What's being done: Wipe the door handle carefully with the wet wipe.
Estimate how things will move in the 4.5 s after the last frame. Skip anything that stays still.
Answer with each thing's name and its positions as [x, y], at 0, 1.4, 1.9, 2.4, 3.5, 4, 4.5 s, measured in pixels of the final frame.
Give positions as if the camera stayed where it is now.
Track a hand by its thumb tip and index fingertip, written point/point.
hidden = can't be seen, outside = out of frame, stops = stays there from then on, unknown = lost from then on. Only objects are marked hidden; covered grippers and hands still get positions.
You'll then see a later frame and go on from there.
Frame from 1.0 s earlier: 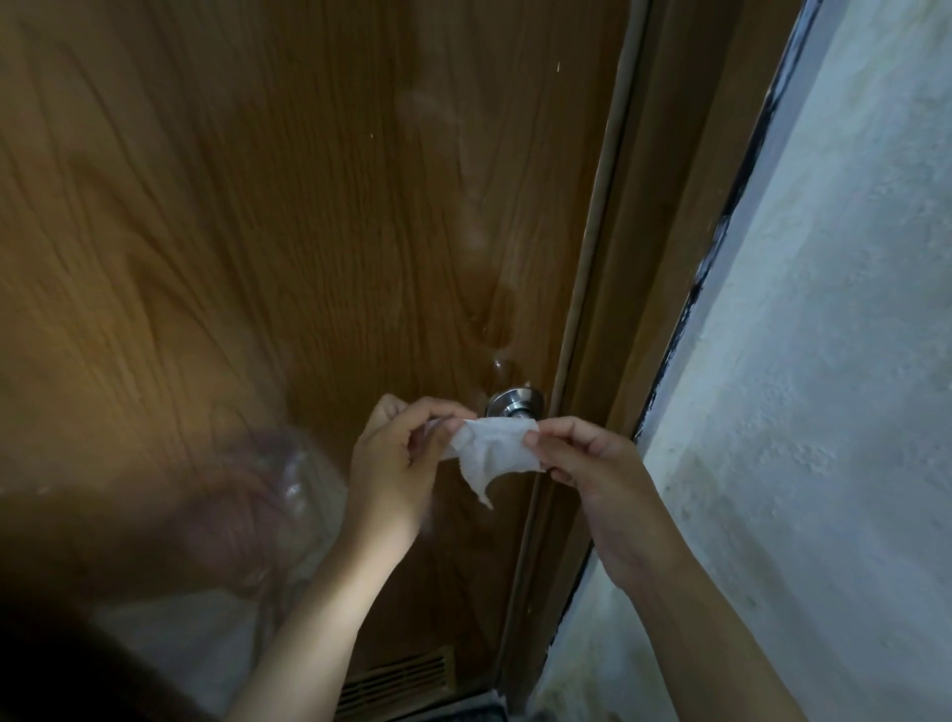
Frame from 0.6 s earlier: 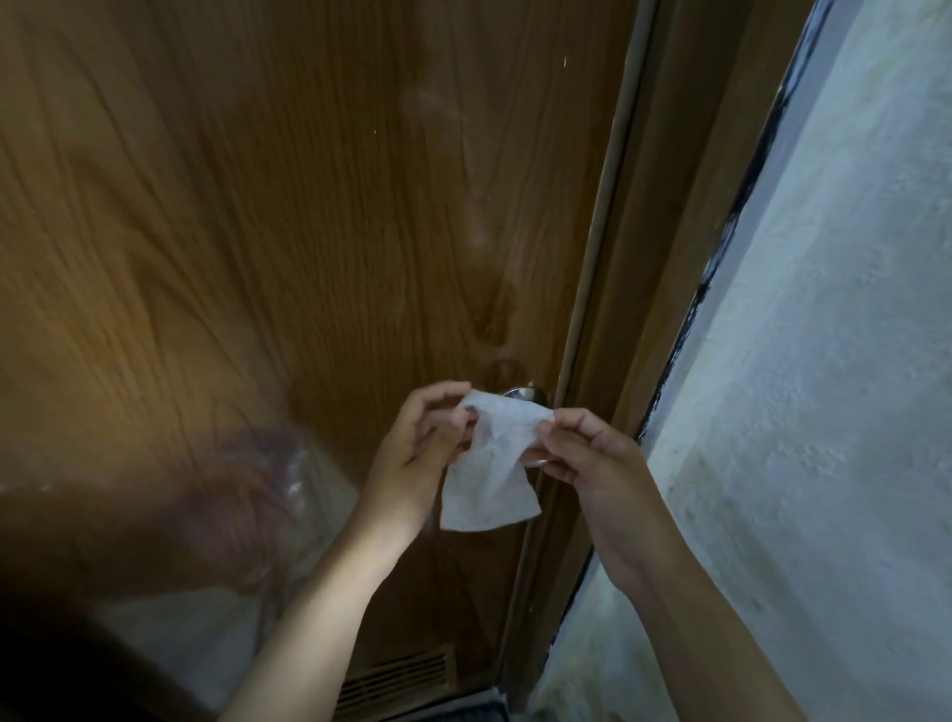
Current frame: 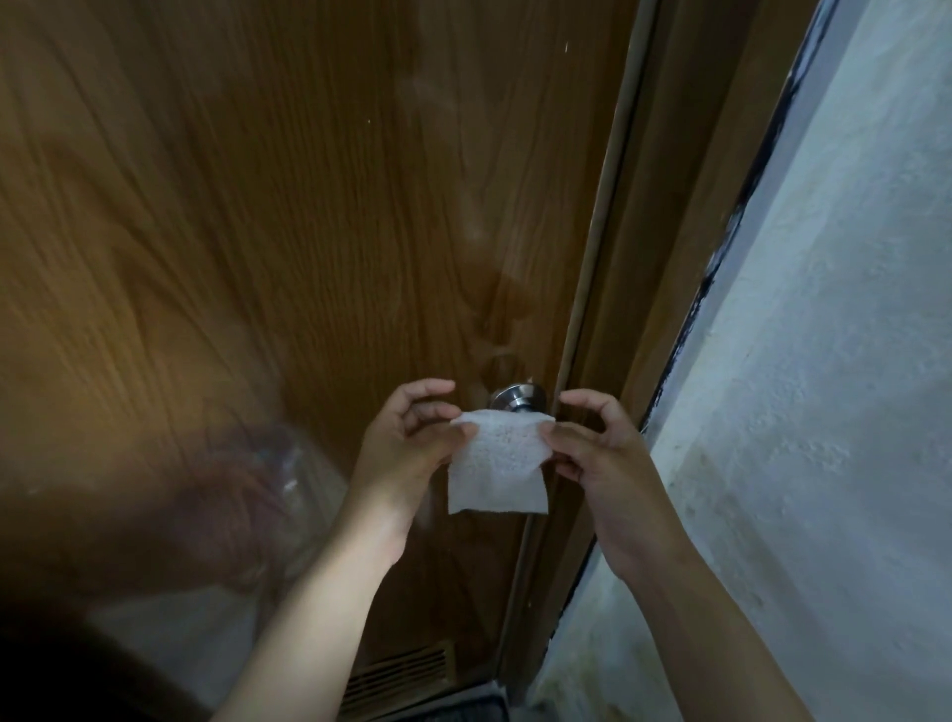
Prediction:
white wet wipe: [498, 463] [497, 456] [513, 453] [515, 435] [522, 401] [518, 400] [514, 400]
left hand: [473, 426]/[455, 384] [482, 420]/[474, 395] [479, 433]/[482, 402] [491, 417]/[503, 404] [513, 445]/[523, 395] [502, 440]/[520, 394] [481, 435]/[496, 393]
right hand: [541, 423]/[552, 392] [511, 448]/[501, 415] [540, 444]/[522, 451] [510, 428]/[517, 412] [531, 386]/[527, 387] [556, 411]/[504, 420] [499, 427]/[503, 411]

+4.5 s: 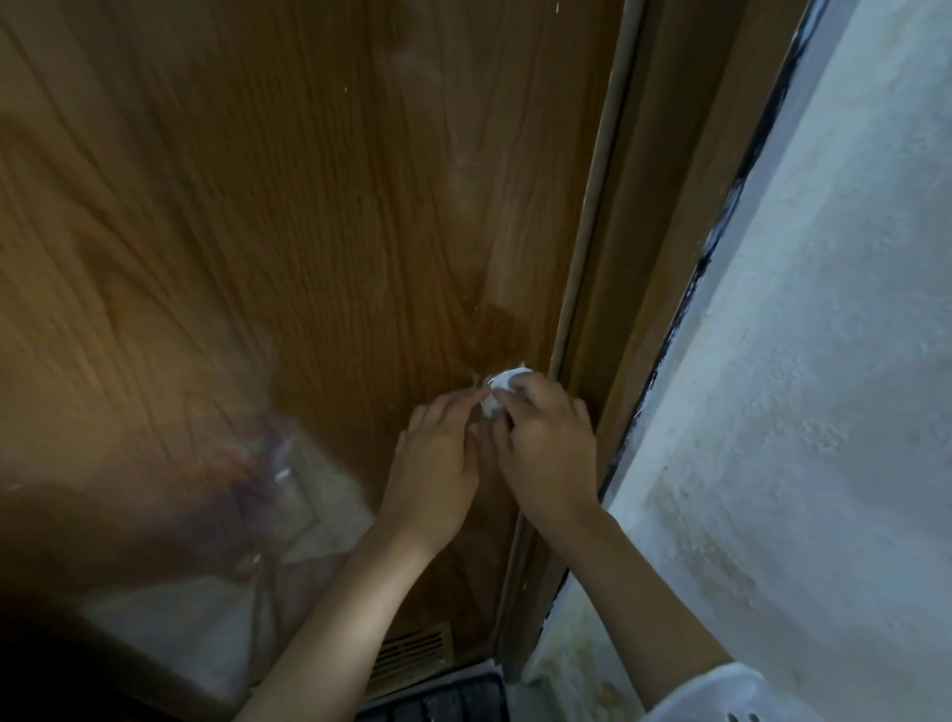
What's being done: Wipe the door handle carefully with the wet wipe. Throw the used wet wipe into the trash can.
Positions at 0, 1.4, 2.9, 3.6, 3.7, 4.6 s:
white wet wipe: [506, 386] [527, 440] outside outside outside outside
left hand: [473, 422]/[488, 379] [514, 435]/[526, 391] outside outside outside outside
right hand: [491, 414]/[495, 397] [534, 449]/[530, 437] outside/[720, 718] outside outside outside

